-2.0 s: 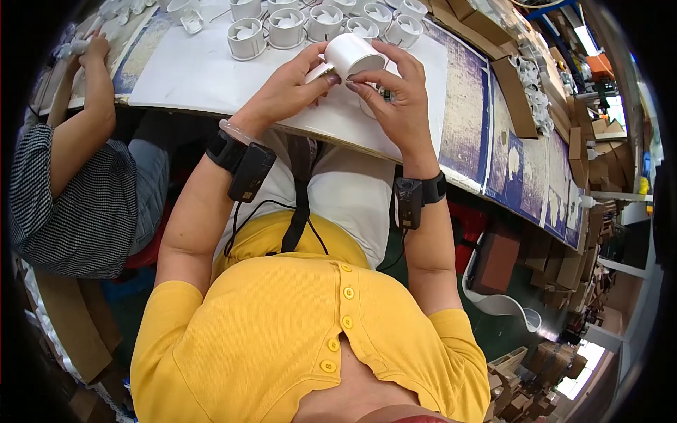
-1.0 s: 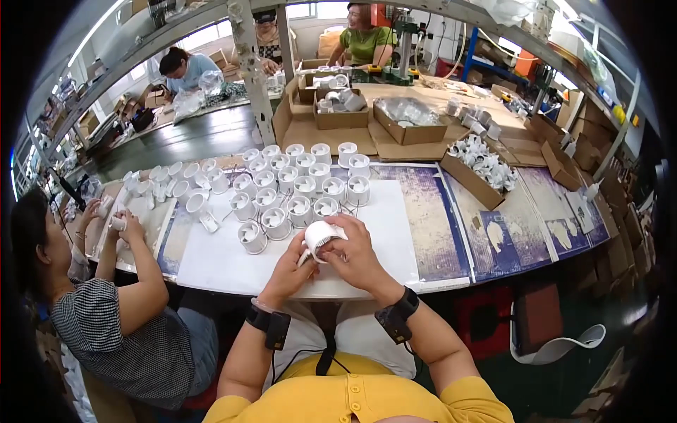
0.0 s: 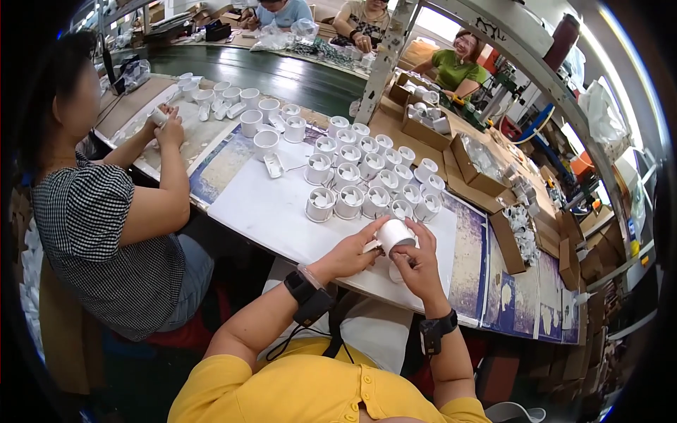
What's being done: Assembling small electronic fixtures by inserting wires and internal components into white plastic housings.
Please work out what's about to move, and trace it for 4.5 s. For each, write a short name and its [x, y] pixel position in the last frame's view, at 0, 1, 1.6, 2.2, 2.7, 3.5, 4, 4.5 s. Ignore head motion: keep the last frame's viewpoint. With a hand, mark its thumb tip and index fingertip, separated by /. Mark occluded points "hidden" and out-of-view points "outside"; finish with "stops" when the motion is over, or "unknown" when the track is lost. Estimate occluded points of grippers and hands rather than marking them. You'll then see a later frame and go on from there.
right hand: [391, 257]/[392, 250] [392, 253]/[391, 239] [387, 256]/[388, 248] [390, 243]/[390, 234] [383, 244]/[383, 236] [381, 250]/[382, 244] unknown

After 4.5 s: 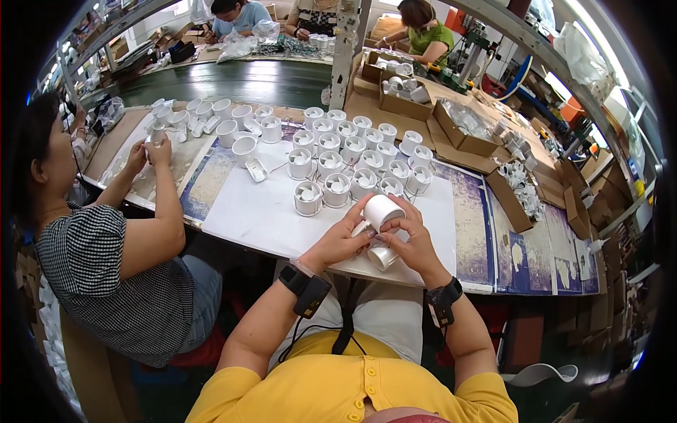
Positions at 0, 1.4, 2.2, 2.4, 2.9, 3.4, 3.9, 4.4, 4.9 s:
white plastic fan housing with handle: [383, 214] [376, 203] [375, 209] [368, 206] [382, 228] [383, 230] stops
white fan motor insert with wires: [382, 255] [390, 243] [393, 257] [396, 249] [411, 254] [396, 241] [382, 241] [381, 233] [381, 235]
left hand: [374, 232]/[371, 193] [364, 226]/[363, 183] [365, 225]/[363, 188] [362, 226]/[355, 188] [378, 237]/[365, 226] [373, 237]/[370, 227] [366, 239]/[362, 234] [370, 241]/[368, 234] [370, 243]/[369, 238]
right hand: [378, 239]/[380, 231] [378, 259]/[386, 218] [379, 260]/[371, 224] [375, 251]/[381, 218] [403, 241]/[407, 204] [391, 231]/[394, 196] [386, 227]/[386, 195] stops

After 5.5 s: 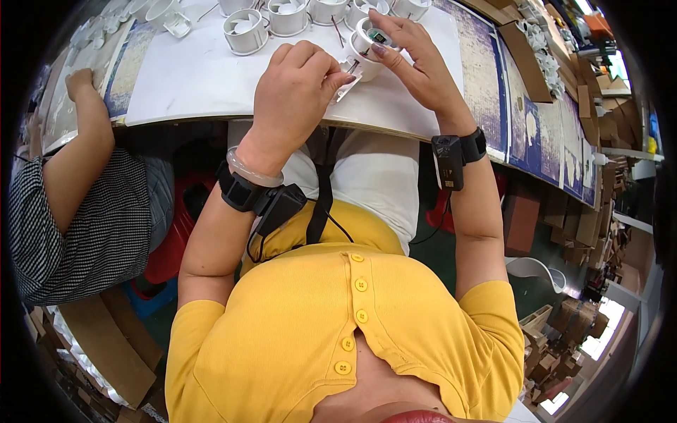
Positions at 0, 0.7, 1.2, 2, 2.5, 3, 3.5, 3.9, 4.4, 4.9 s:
white plastic fan housing with handle: [366, 60] [362, 60] [361, 60] [363, 56] [362, 66] [374, 79] [374, 79] [377, 60] [377, 89] [372, 73]
white fan motor insert with wires: [374, 39] [368, 42] [366, 44] [366, 43] [364, 55] [385, 60] [377, 60] [384, 40] [380, 45] [376, 51]
left hand: [341, 75]/[333, 71] [324, 89]/[338, 83] [330, 89]/[336, 84] [346, 82]/[344, 82] [358, 98]/[351, 97] [332, 62]/[331, 70] [372, 65]/[359, 31] [356, 33]/[372, 33] [371, 54]/[372, 43] [363, 41]/[371, 31]
right hand: [377, 55]/[369, 19] [367, 58]/[358, 21] [368, 61]/[359, 25] [367, 63]/[360, 27] [367, 75]/[368, 37] [382, 67]/[384, 38] [383, 66]/[370, 38] [392, 35]/[380, 19] [380, 48]/[358, 47] [390, 45]/[369, 34]

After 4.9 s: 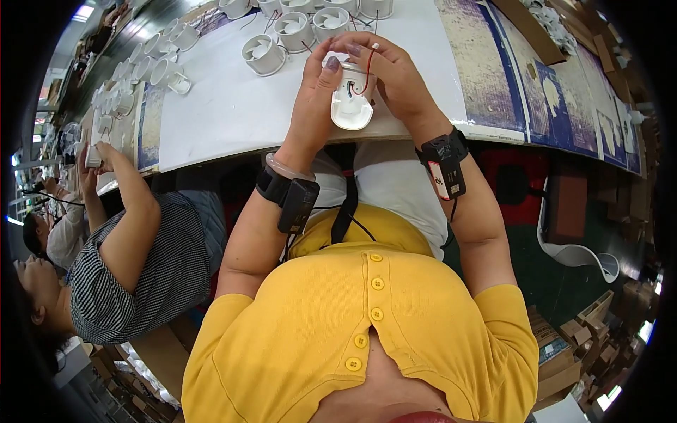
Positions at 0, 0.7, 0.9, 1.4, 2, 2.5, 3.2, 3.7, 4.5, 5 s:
white plastic fan housing with handle: [350, 85] [352, 95] [354, 96] [351, 97] [338, 80] [316, 78] [325, 84] [323, 84] [341, 93] [340, 93]
white fan motor insert with wires: [347, 62] hidden hidden hidden [337, 63] [315, 60] [326, 65] [320, 66] hidden hidden
left hand: [327, 58]/[342, 42] [328, 64]/[342, 52] [332, 65]/[340, 50] [333, 65]/[351, 56] [304, 57]/[320, 43] [314, 61]/[302, 40] [302, 57]/[313, 46] [307, 70]/[319, 51] [358, 119]/[337, 69] [339, 116]/[337, 70]
right hand: [355, 53]/[333, 48] [345, 64]/[325, 66] [345, 61]/[328, 62] [348, 64]/[329, 67] [389, 41]/[361, 64] [360, 91]/[356, 79] [352, 76]/[353, 79] [342, 52]/[334, 75] [352, 46]/[340, 58] [366, 60]/[352, 54]

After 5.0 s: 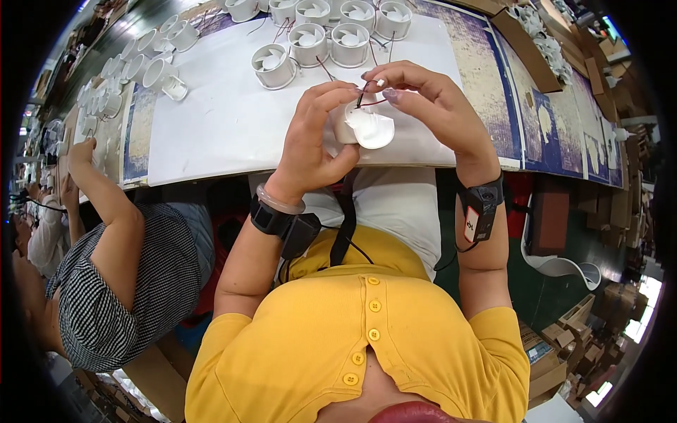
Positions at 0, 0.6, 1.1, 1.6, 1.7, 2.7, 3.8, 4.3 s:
white plastic fan housing with handle: [354, 118] [354, 123] [349, 116] [339, 101] [336, 102] [342, 107] [356, 116] [365, 120]
left hand: [350, 141]/[355, 95] [349, 142]/[355, 92] [366, 133]/[345, 81] [361, 121]/[329, 72] [359, 120]/[325, 71] [367, 133]/[332, 75] [375, 136]/[329, 63] [386, 137]/[339, 68]
right hand: [388, 88]/[371, 79] [374, 87]/[369, 93] [366, 79]/[358, 84] [361, 104]/[345, 70] [361, 115]/[342, 73] [356, 85]/[338, 79] [350, 84]/[338, 92] [360, 90]/[349, 96]

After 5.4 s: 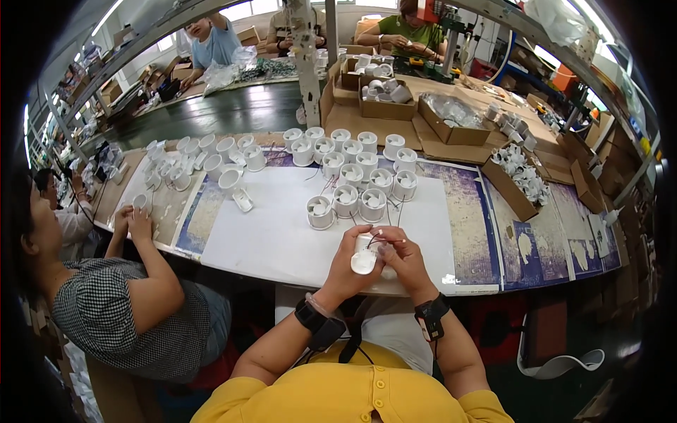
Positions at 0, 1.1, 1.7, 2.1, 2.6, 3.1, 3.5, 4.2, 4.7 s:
white plastic fan housing with handle: [365, 250] [370, 244] [379, 254] [378, 254] [378, 254] [377, 250] [370, 250] [383, 260] [381, 261]
left hand: [384, 261]/[368, 228] [385, 255]/[369, 224] [390, 264]/[378, 231] [388, 266]/[378, 234] [393, 271]/[381, 236] [390, 266]/[366, 219] [388, 265]/[359, 214] [399, 280]/[369, 215] [396, 281]/[371, 215]
right hand: [382, 250]/[376, 236] [383, 228]/[378, 224] [388, 234]/[384, 231] [388, 235]/[383, 236] [395, 229]/[390, 235] [400, 233]/[385, 213] [390, 242]/[371, 225] [379, 236]/[370, 233] [379, 236]/[368, 234]

